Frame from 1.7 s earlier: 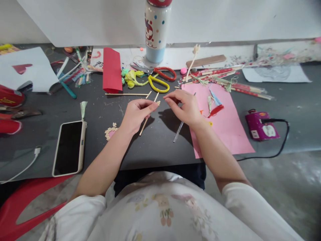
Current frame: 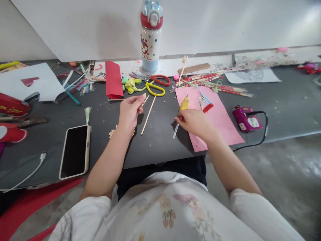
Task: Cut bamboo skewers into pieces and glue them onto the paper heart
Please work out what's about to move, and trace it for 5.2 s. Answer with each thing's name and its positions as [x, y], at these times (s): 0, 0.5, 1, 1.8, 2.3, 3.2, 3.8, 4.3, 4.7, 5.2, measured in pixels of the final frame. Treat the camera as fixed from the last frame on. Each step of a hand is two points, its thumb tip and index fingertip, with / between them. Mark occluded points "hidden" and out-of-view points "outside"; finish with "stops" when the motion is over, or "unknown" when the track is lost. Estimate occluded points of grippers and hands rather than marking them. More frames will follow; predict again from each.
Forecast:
yellow hot glue gun: [184, 105] [185, 111] [185, 110] [191, 88] [174, 93] [175, 95] stops
small cluster of glued bamboo pieces: [145, 96] [143, 96] [152, 100] [151, 99] [149, 98] [145, 96] [147, 97] stops
left hand: [147, 96]/[146, 98] [147, 95]/[144, 98] [155, 102]/[153, 104] [153, 100]/[152, 103] [151, 99]/[150, 101] [147, 97]/[147, 100] [148, 98]/[148, 100] stops
right hand: [177, 118]/[181, 121] [189, 120]/[195, 114] [187, 117]/[192, 113] [185, 98]/[190, 101] [169, 101]/[172, 108] [173, 103]/[172, 111] stops

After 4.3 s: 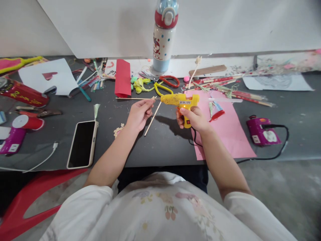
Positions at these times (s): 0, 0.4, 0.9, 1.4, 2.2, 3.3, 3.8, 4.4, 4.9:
yellow hot glue gun: [182, 100] [183, 100] [183, 100] [183, 100] [187, 116] [180, 122] stops
small cluster of glued bamboo pieces: [154, 98] [154, 99] [154, 99] [154, 99] [156, 101] [157, 102] [159, 102] [160, 104] [162, 104]
left hand: [155, 100]/[155, 103] [155, 101]/[155, 102] [156, 102]/[155, 103] [156, 101]/[155, 102] [158, 103]/[157, 105] [159, 103]/[158, 106] [161, 104]/[159, 107] [163, 104]/[161, 108] [165, 105]/[161, 108]
right hand: [179, 109]/[179, 117] [180, 109]/[178, 116] [180, 109]/[180, 116] [181, 108]/[179, 116] [192, 121]/[194, 113] [168, 102]/[168, 103] [169, 104]/[174, 102] [167, 106]/[175, 103] [167, 107]/[172, 107]

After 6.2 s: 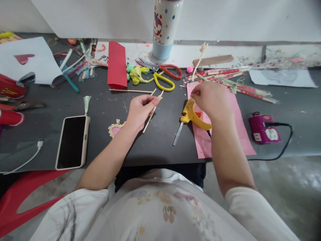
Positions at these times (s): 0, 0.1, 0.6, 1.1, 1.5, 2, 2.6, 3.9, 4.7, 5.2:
small cluster of glued bamboo pieces: [160, 98] [160, 98] [160, 97] [162, 99] [165, 101] [165, 102] stops
left hand: [162, 98]/[159, 101] [162, 98]/[159, 101] [162, 98]/[159, 101] [165, 100]/[162, 103] [167, 102]/[163, 104] [167, 104]/[164, 106] stops
right hand: [196, 93]/[193, 96] [191, 94]/[190, 96] [181, 90]/[188, 92] [171, 104]/[168, 104] [171, 102]/[166, 102] [172, 104]/[166, 104] [172, 104]/[170, 102] [171, 106]/[169, 106] [171, 106]/[169, 104] [169, 103]/[169, 104]

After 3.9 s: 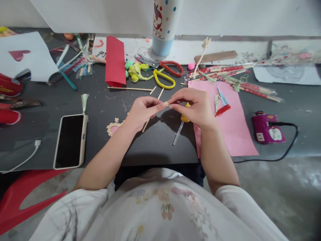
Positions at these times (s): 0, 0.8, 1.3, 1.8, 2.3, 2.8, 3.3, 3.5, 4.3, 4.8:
left hand: [169, 105]/[164, 106] [170, 103]/[164, 106] [168, 103]/[164, 104] [169, 105]/[165, 105] [166, 102]/[165, 102] [162, 113]/[166, 106] [162, 114]/[171, 107] [163, 114]/[169, 107] [168, 102]/[163, 103] [170, 106]/[164, 105]

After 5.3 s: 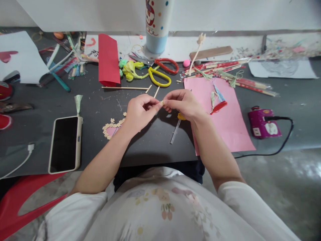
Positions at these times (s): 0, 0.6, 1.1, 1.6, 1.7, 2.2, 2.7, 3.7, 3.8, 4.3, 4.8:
left hand: [165, 105]/[160, 106] [165, 103]/[160, 104] [165, 106]/[160, 106] [164, 102]/[158, 103] [163, 101]/[158, 102] [164, 103]/[159, 104] [165, 103]/[160, 103] [162, 100]/[161, 97] stops
right hand: [162, 102]/[163, 104] [163, 100]/[163, 102] [163, 102]/[163, 104] [164, 98]/[164, 100] [164, 98]/[164, 98] [161, 103]/[163, 100] [164, 101]/[164, 98] stops

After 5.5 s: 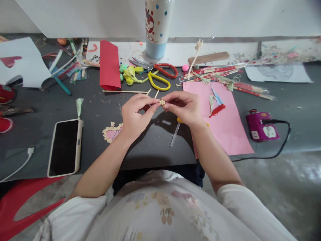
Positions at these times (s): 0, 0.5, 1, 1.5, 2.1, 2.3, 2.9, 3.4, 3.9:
left hand: [161, 105]/[160, 102] [162, 106]/[161, 104] [163, 105]/[159, 105] [161, 102]/[157, 104] [162, 102]/[158, 104] [162, 103]/[158, 105] [163, 107]/[159, 108] stops
right hand: [163, 107]/[163, 101] [163, 106]/[163, 101] [162, 107]/[163, 100] [162, 103]/[163, 101] [161, 104]/[163, 103] [162, 105]/[162, 104] [163, 110]/[163, 109] stops

